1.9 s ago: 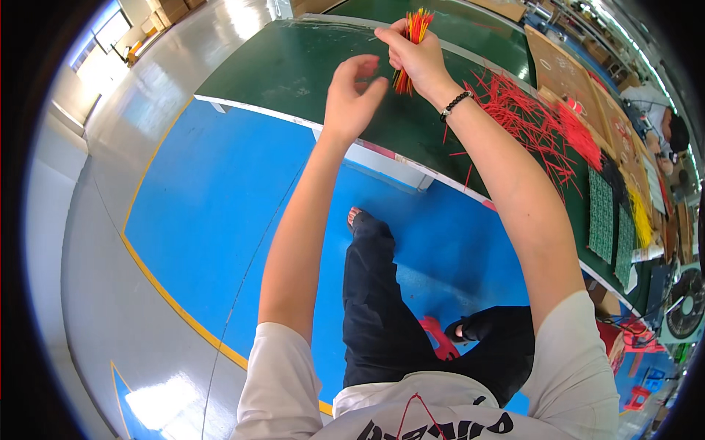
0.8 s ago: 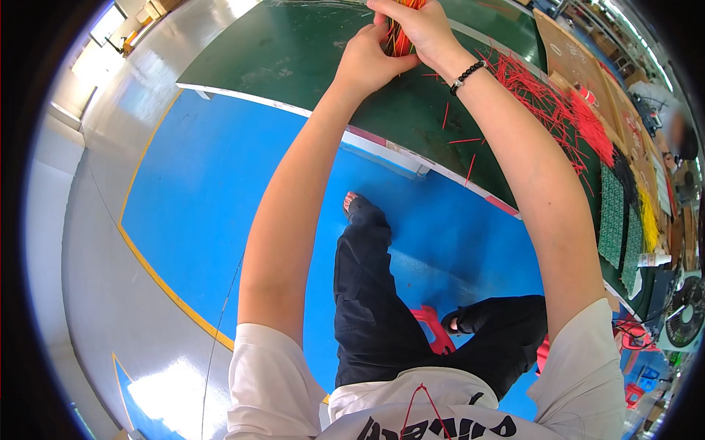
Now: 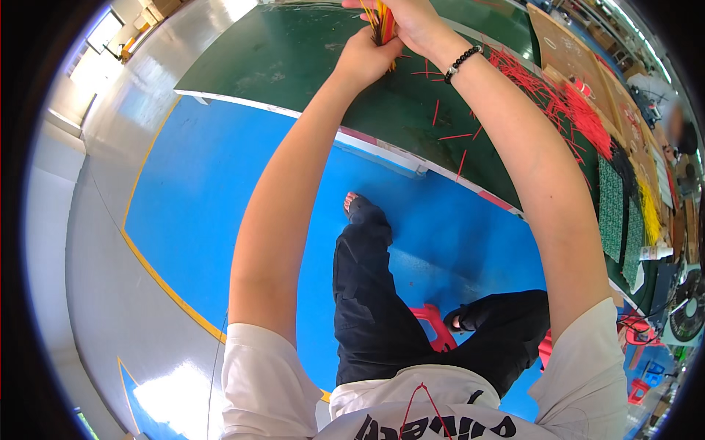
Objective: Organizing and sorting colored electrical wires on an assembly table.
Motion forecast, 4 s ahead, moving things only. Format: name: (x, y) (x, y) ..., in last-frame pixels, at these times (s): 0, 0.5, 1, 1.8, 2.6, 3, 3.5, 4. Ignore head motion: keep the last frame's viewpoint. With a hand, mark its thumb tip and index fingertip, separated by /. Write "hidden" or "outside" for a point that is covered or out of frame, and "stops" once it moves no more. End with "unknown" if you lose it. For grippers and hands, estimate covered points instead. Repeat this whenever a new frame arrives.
bundle of red, yellow and black wires: (383, 27) (355, 16) (376, 42) (371, 44) (355, 41) (324, 41) (251, 186) (339, 266)
left hand: (400, 42)/(390, 45) outside/(382, 7) (397, 40)/(393, 25) (392, 31)/(392, 14) (389, 17)/(373, 31) (354, 20)/(340, 36) (204, 139)/(232, 194) (302, 224)/(319, 252)
right hand: outside outside (351, 24)/(360, 19) (342, 21)/(348, 13) (644, 231)/(627, 180) (520, 366)/(517, 357) (509, 339)/(528, 322) (475, 328)/(476, 311)

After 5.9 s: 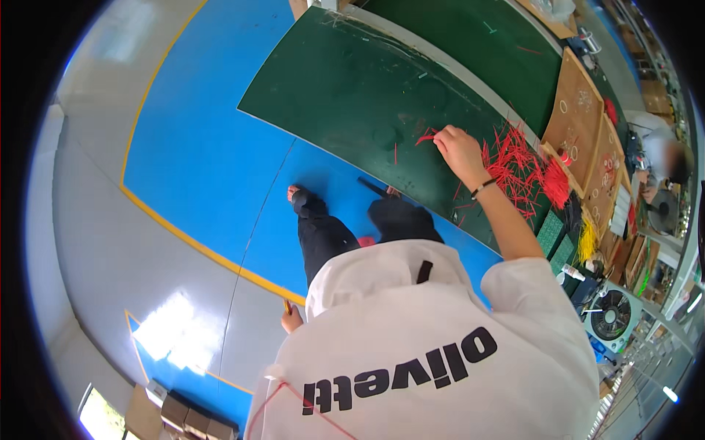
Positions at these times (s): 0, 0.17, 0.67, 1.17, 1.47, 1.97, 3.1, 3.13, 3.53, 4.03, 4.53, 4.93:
bundle of red, yellow and black wires: (289, 309) (300, 336) (238, 262) (254, 270) (263, 274) (257, 263) stops
short red wire: hidden hidden hidden (414, 145) (405, 154) (409, 162) hidden hidden hidden hidden hidden hidden
left hand: (289, 304)/(288, 306) (293, 329)/(290, 330) (243, 254)/(240, 253) (263, 261)/(263, 267) (268, 265)/(268, 269) (266, 260)/(266, 266) stops
right hand: (432, 141)/(435, 138) (421, 139)/(425, 137) (426, 144)/(430, 139) (427, 151)/(430, 146) (413, 165)/(417, 161) (417, 169)/(421, 168) (424, 174)/(429, 173) (426, 174)/(430, 174) (416, 173)/(422, 168) (412, 178)/(416, 171) (390, 160)/(391, 157) (421, 170)/(423, 169)

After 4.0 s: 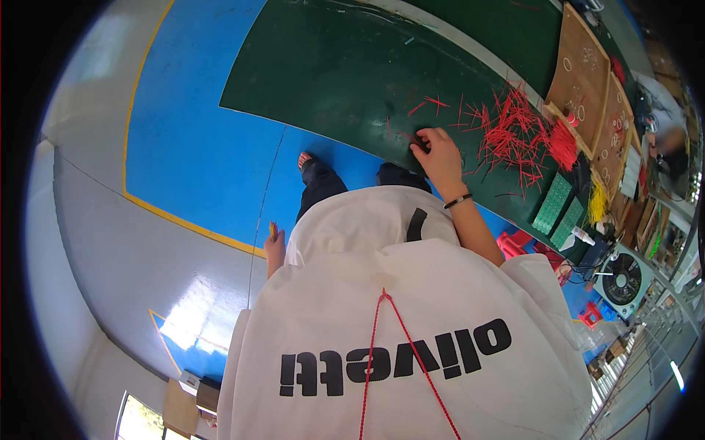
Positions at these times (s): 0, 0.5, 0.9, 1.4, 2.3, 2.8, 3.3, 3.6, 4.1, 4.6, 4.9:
short red wire: (437, 102) (437, 102) (437, 102) (436, 104) (433, 106) (437, 104) (434, 102) (425, 123) hidden hidden hidden
right hand: (417, 146)/(420, 138) (392, 129)/(392, 125) (425, 138)/(427, 137) (424, 111)/(426, 107) (440, 108)/(443, 108) (453, 106)/(455, 104) (443, 109)/(447, 104) (434, 129)/(441, 125) (416, 141)/(421, 132) (460, 127)/(463, 121) (455, 128)/(458, 127)

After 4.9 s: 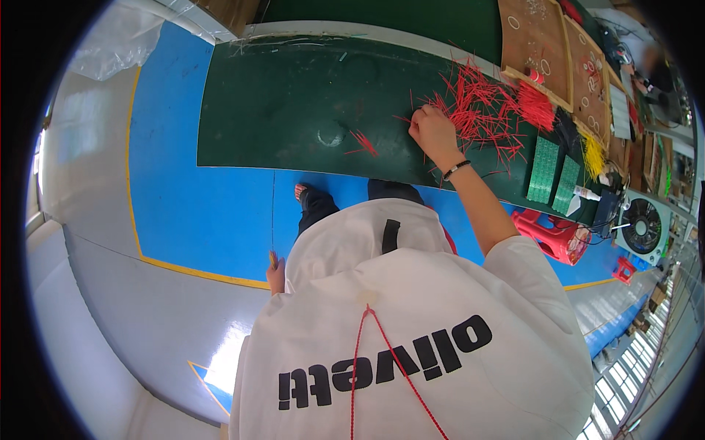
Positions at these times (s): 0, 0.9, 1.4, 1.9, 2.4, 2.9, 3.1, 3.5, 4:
right hand: (415, 125)/(418, 123) (416, 98)/(418, 96) (390, 124)/(393, 123) (427, 122)/(429, 112) (422, 112)/(424, 109) (431, 102)/(435, 99) (430, 103)/(435, 98) (425, 101)/(430, 93) (413, 124)/(417, 122)

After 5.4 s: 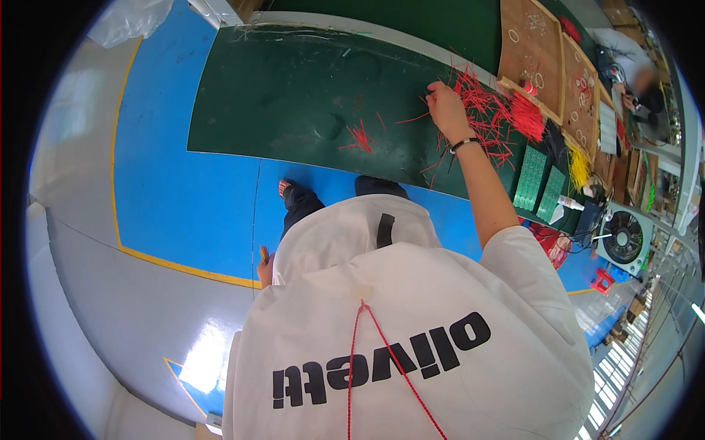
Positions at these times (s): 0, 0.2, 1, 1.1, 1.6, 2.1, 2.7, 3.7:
short red wire: (412, 119) (412, 119) (382, 136) (380, 137) hidden hidden hidden hidden
long red wire: hidden hidden hidden hidden (412, 97) (427, 70) stops
right hand: (429, 98)/(434, 92) (430, 100)/(434, 97) (397, 133)/(399, 129) (396, 139)/(399, 136) (434, 98)/(433, 95) (435, 114)/(438, 111) (427, 117)/(431, 116) (381, 149)/(378, 144)

